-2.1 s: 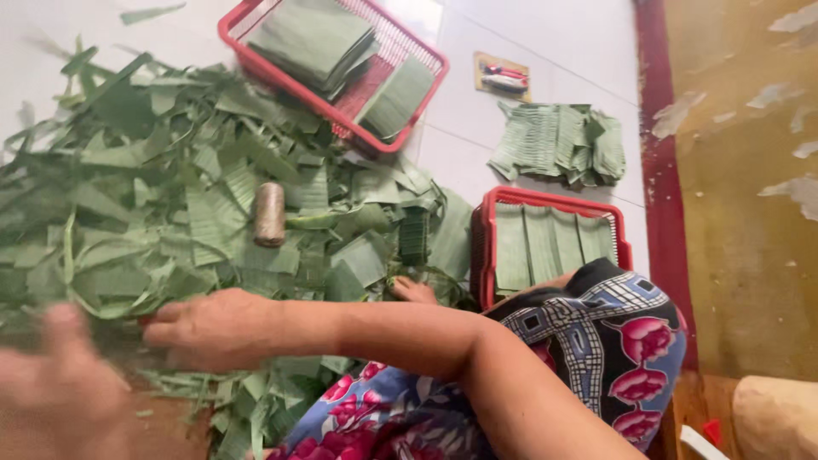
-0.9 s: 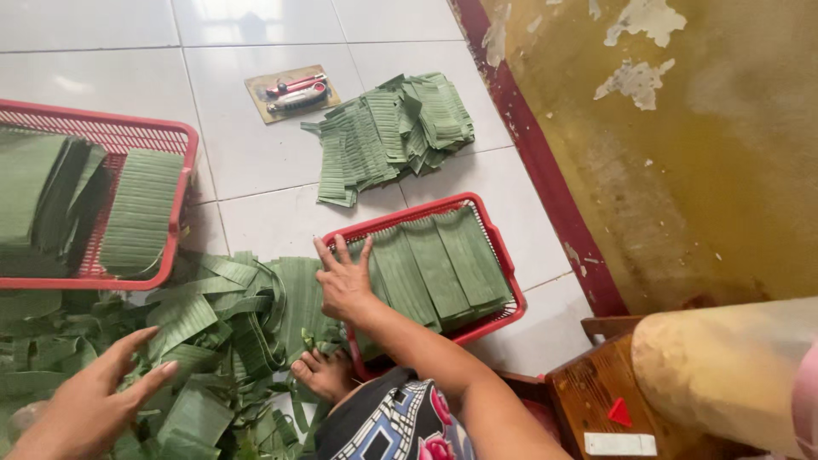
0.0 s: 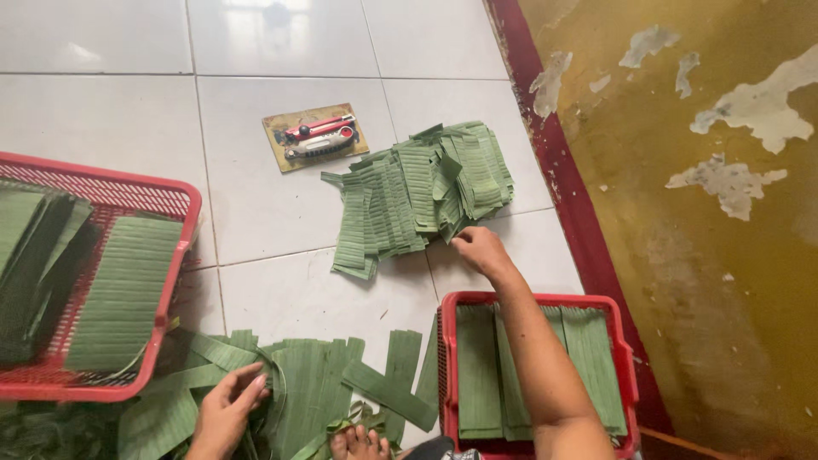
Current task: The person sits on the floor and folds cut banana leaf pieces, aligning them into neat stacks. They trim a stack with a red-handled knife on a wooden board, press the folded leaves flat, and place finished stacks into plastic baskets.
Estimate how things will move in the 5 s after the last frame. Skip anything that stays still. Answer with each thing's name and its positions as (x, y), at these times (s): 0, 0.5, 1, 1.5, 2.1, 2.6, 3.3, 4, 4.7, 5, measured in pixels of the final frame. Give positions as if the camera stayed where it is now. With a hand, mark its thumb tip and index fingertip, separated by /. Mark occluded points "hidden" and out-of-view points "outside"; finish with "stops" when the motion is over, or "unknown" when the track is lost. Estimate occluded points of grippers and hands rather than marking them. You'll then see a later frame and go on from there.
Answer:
thick stack of pale banana leaf pieces: (386, 204) (386, 204) (391, 201) (392, 198) (374, 226) (355, 255) (277, 320) outside outside outside
left hand: (260, 379)/(261, 365) (341, 245)/(331, 242) (378, 221)/(351, 230) (394, 226)/(379, 222) (369, 260)/(354, 248) (346, 286)/(336, 272) (279, 333)/(249, 292) outside outside outside
right hand: (453, 244)/(459, 246) (444, 233)/(439, 238) (429, 232)/(423, 232) (420, 239)/(418, 237) (439, 241)/(417, 241) (380, 252)/(386, 253) (325, 294)/(326, 266) outside outside outside

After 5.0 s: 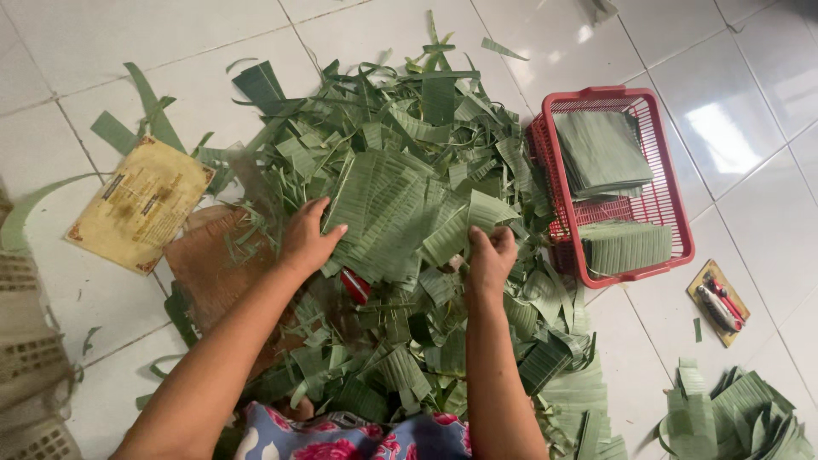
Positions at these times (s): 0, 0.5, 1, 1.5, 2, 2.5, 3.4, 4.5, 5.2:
fanned bundle of banana leaf strips: hidden hidden hidden hidden hidden hidden (270, 278) (178, 331) (169, 342)
left hand: (348, 222)/(328, 189) (353, 168)/(346, 195) (361, 192)/(350, 183) (344, 193)/(343, 188) (399, 212)/(394, 225) (418, 219)/(396, 210) (251, 310)/(244, 269) outside outside
right hand: (472, 228)/(483, 236) (391, 227)/(419, 213) (363, 216)/(400, 207) (404, 233)/(432, 207) (404, 236)/(449, 221) (411, 240)/(444, 222) (321, 358)/(325, 317) (345, 277)/(355, 232) (283, 312)/(262, 289)

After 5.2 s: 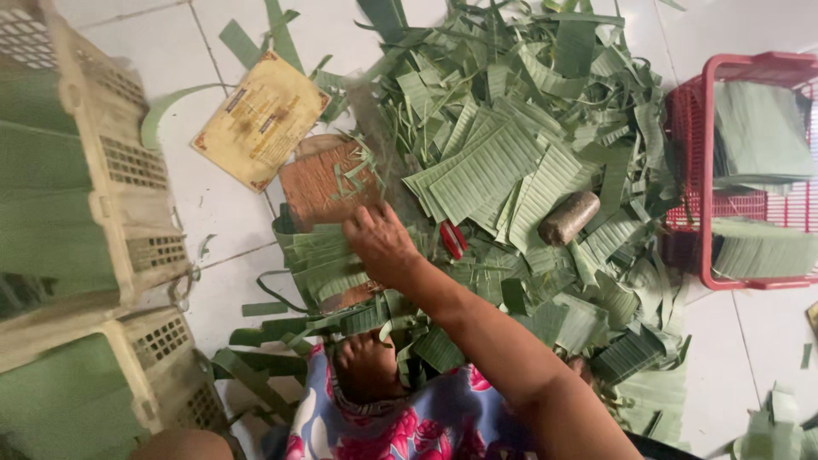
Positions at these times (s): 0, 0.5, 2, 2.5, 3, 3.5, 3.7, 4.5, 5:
fanned bundle of banana leaf strips: (330, 259) (292, 264) (248, 272) (274, 270) (256, 318) (248, 318) (222, 329) (273, 298) (205, 323)
left hand: outside/(287, 453) (216, 255)/(210, 245) (351, 247)/(355, 234) (327, 245)/(320, 212) (316, 241)/(374, 224) (320, 243)/(358, 224) (308, 248)/(353, 223) (311, 244)/(352, 228) (298, 231)/(333, 220)
right hand: (369, 252)/(353, 226) (376, 261)/(361, 244) (368, 272)/(367, 239) (446, 278)/(439, 261) (350, 314)/(352, 258) (370, 275)/(378, 223) (352, 294)/(361, 243) (353, 279)/(363, 259) (383, 285)/(389, 276)

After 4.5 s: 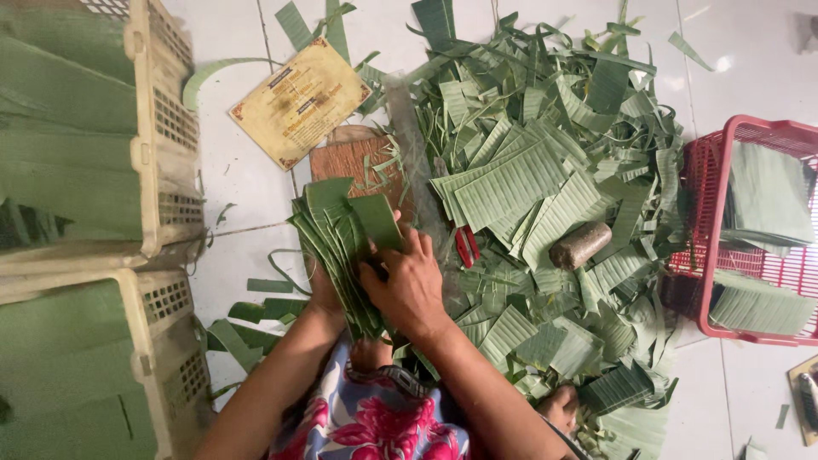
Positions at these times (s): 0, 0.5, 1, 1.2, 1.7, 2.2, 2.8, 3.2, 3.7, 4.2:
fanned bundle of banana leaf strips: (348, 253) (344, 247) (351, 244) (349, 249) (350, 253) (347, 253) (348, 250) (349, 243) (349, 237) (334, 236)
left hand: (327, 230)/(369, 221) (319, 214)/(356, 210) (337, 224)/(366, 219) (334, 226)/(366, 223) (327, 228)/(367, 217) (332, 225)/(364, 218) (340, 228)/(352, 205) (330, 226)/(350, 201) (321, 216)/(354, 197) (308, 212)/(332, 193)
right hand: (365, 270)/(377, 252) (396, 280)/(402, 272) (378, 269)/(399, 218) (379, 265)/(392, 225) (386, 267)/(386, 227) (379, 264)/(385, 226) (372, 256)/(385, 216) (355, 268)/(371, 240) (388, 245)/(396, 232) (452, 305)/(454, 286)

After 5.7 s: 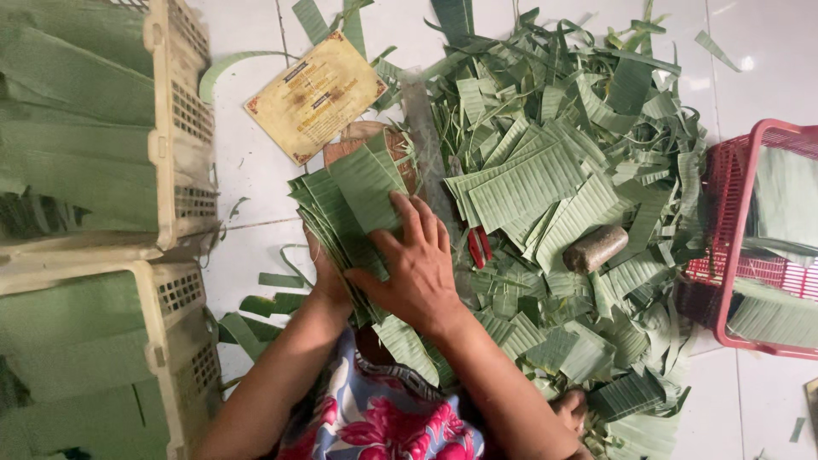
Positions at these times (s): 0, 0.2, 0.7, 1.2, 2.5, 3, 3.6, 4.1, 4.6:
fanned bundle of banana leaf strips: (351, 217) (348, 220) (349, 219) (349, 215) (359, 215) (360, 215) (360, 210) (365, 205) (361, 204)
left hand: (308, 210)/(358, 190) (305, 208)/(356, 188) (305, 199)/(352, 170) (305, 209)/(351, 183) (335, 199)/(354, 166) (320, 199)/(348, 163) (316, 208)/(365, 190) (331, 213)/(368, 199) (352, 210)/(338, 185)
right hand: (356, 272)/(371, 231) (368, 271)/(380, 228) (366, 257)/(378, 230) (363, 248)/(373, 225) (377, 270)/(382, 221) (365, 272)/(372, 230) (376, 239)/(392, 213) (379, 246)/(386, 223) (404, 226)/(421, 196)

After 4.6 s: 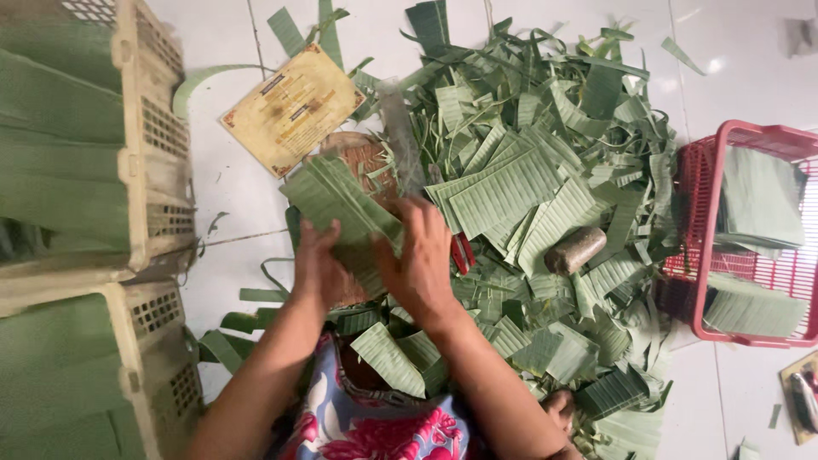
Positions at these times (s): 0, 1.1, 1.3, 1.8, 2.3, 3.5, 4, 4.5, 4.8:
fanned bundle of banana leaf strips: (343, 215) (251, 188) stops
curled dark banana leaf piece: hidden hidden hidden hidden hidden (338, 213) (200, 219) stops
left hand: (334, 221)/(319, 196) (447, 194)/(437, 169) (463, 207)/(448, 178) (481, 203)/(456, 179) (481, 202)/(462, 171) (307, 208)/(315, 194) (272, 186)/(276, 186) (483, 190)/(470, 163) (491, 193)/(477, 166)
right hand: (386, 236)/(402, 206) (529, 218)/(573, 212) (521, 215)/(569, 210) (522, 217)/(571, 210) (523, 222)/(566, 207) (438, 253)/(436, 225) (485, 251)/(484, 243) (531, 213)/(552, 212) (515, 205)/(557, 206)

